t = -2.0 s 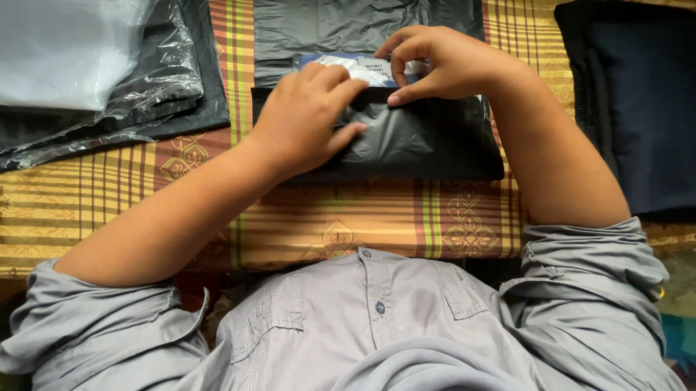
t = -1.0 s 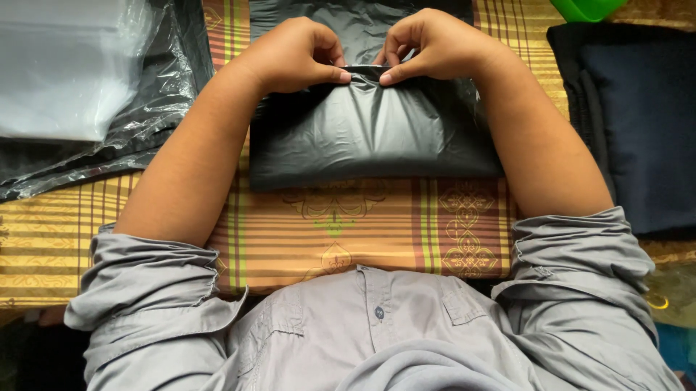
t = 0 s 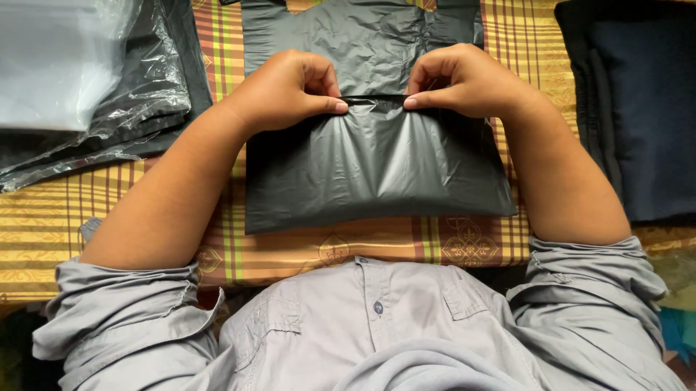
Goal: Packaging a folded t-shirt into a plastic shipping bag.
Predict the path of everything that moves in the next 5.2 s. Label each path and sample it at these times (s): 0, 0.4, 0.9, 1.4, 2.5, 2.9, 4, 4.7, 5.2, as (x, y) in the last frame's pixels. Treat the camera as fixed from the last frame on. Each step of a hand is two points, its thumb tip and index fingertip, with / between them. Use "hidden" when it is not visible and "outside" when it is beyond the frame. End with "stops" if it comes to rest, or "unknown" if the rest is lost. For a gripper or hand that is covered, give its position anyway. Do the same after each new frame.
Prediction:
black plastic shipping bag: (372, 130) (375, 130) (378, 127) (381, 129) (372, 134) (368, 141) (368, 130) (375, 70) (370, 103)
left hand: (347, 111)/(332, 105) (346, 110)/(336, 100) (345, 102)/(335, 95) (388, 191)/(383, 100) (306, 134)/(329, 111) (302, 140)/(320, 123) (243, 113)/(275, 122) (257, 117)/(254, 131) (251, 113)/(230, 114)
right hand: (408, 108)/(413, 102) (404, 105)/(411, 99) (407, 99)/(410, 90) (405, 99)/(407, 90) (431, 219)/(402, 121) (440, 237)/(393, 145) (446, 180)/(370, 120) (448, 43)/(427, 37) (432, 69)/(417, 58)

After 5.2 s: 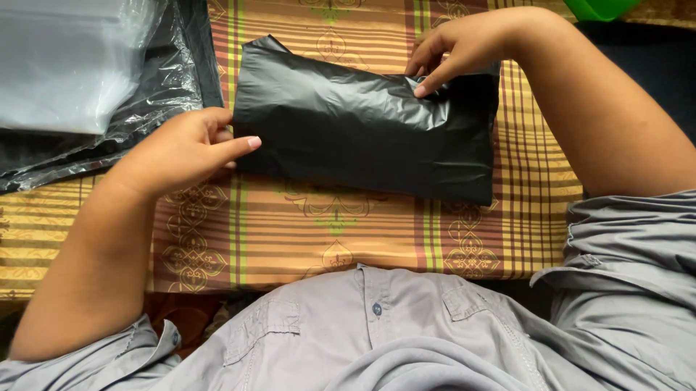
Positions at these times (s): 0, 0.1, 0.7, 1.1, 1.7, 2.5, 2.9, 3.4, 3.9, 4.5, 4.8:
black plastic shipping bag: (365, 127) (364, 131) (358, 163) (365, 182) (366, 198) (354, 45) (358, 97) stops
left hand: (257, 140)/(238, 142) (248, 110)/(229, 113) (315, 132)/(311, 96) (318, 144)/(298, 133) (383, 169)/(365, 145) (358, 76)/(359, 37) (350, 137)/(355, 130) (355, 160)/(348, 130) (355, 158)/(350, 127) (357, 155)/(359, 125) (356, 157)/(357, 125)
right hand: (421, 95)/(408, 86) (422, 104)/(405, 94) (418, 156)/(406, 115) (427, 169)/(408, 128) (421, 186)/(406, 148) (400, 44)/(406, 49) (409, 145)/(411, 88) (457, 82)/(466, 46) (523, 72)/(505, 79) (459, 78)/(475, 63) (455, 78)/(484, 60)

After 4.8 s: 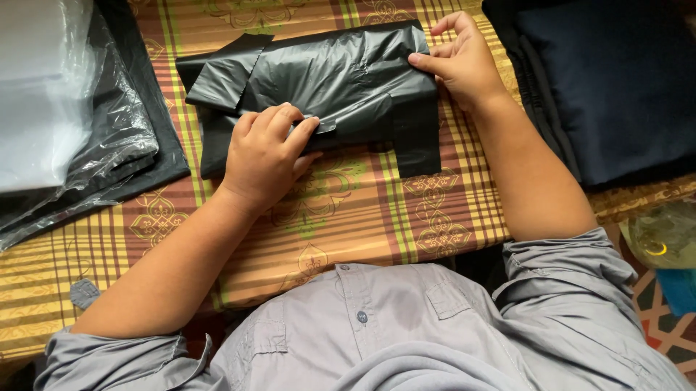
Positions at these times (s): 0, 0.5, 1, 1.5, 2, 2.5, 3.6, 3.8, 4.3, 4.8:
black plastic shipping bag: (315, 92) (309, 98) (302, 98) (303, 103) (297, 105) (309, 97) (304, 96) stops
left hand: (318, 155)/(312, 122) (315, 145)/(312, 123) (309, 133)/(313, 122) (308, 132)/(313, 122) (309, 133)/(311, 123) (303, 116)/(300, 112) (304, 119)/(291, 122) (301, 112)/(285, 118) (287, 111)/(287, 120) (286, 118)/(284, 128)
right hand: (410, 57)/(437, 34) (402, 32)/(413, 20) (233, 52)/(243, 44) (235, 99)/(209, 54) (320, 105)/(317, 99) (321, 123)/(321, 110) (321, 119)/(322, 111) (319, 111)/(322, 107) (322, 105)/(318, 102) (321, 110)/(318, 111)

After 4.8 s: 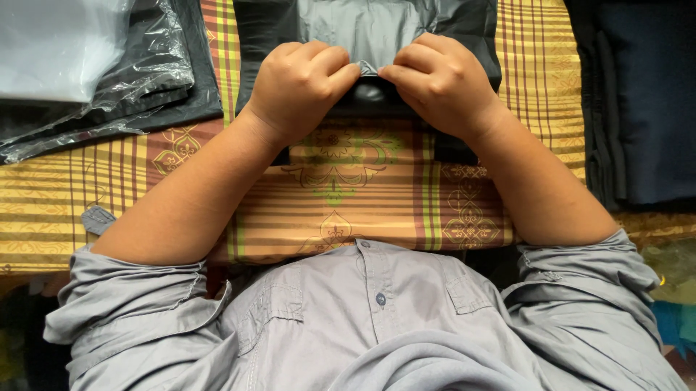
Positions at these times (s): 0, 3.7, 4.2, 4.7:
left hand: (344, 70)/(340, 81) (363, 126)/(364, 75) (364, 123)/(359, 81) (356, 109)/(344, 97)

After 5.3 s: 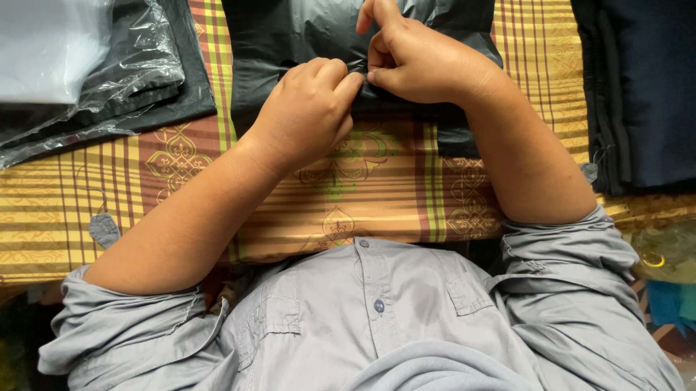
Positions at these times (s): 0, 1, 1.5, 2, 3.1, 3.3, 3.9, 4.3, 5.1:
black plastic shipping bag: (359, 50) (357, 52) (356, 51) (380, 52) (369, 56) (373, 56) (372, 68) (372, 68) (366, 55)
left hand: (345, 108)/(345, 96) (345, 114)/(343, 101) (348, 117)/(341, 101) (274, 23)/outside (353, 78)/(362, 63) (353, 80)/(369, 68) (379, 56)/(393, 43) (370, 52)/(387, 41) (351, 104)/(354, 104)
right hand: (377, 72)/(363, 35) (386, 78)/(383, 35) (374, 78)/(386, 36) unknown

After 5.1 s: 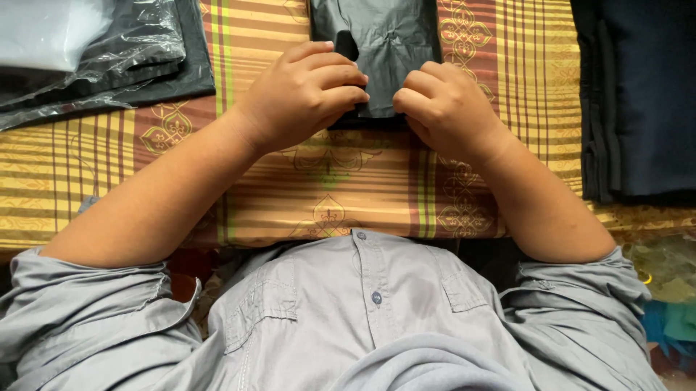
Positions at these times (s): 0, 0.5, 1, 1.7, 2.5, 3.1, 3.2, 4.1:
left hand: (359, 100)/(361, 101) (337, 120)/(333, 110) (326, 101)/(307, 115) (345, 115)/(361, 95) (359, 101)/(361, 106) (353, 114)/(354, 111) (353, 113)/(353, 110) (327, 108)/(323, 100)
right hand: (400, 104)/(407, 106) (391, 117)/(410, 102) (408, 96)/(414, 103) (399, 100)/(410, 108) (418, 104)/(423, 111) (388, 111)/(384, 99) (387, 105)/(377, 92) (392, 102)/(359, 81)

